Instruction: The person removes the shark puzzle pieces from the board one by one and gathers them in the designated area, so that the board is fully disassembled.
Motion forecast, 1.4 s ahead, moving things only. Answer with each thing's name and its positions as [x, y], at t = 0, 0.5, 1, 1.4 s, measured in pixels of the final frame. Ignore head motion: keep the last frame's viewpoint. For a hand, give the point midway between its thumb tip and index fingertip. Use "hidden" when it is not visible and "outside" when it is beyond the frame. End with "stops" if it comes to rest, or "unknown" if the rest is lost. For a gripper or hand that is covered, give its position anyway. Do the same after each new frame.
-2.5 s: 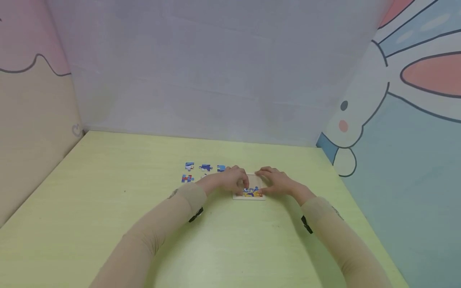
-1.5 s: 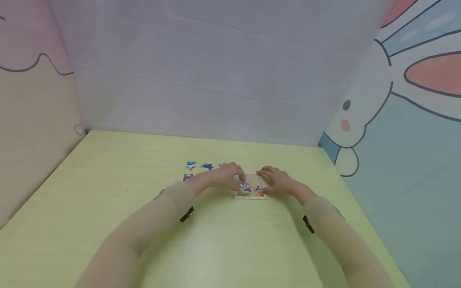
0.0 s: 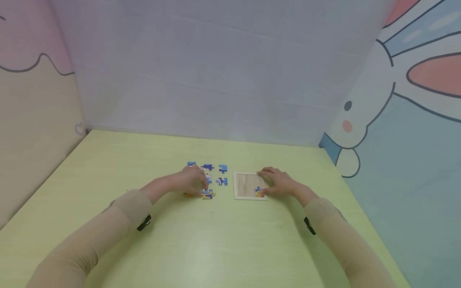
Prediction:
left hand: [203, 193] [208, 187] [224, 182] [237, 179]

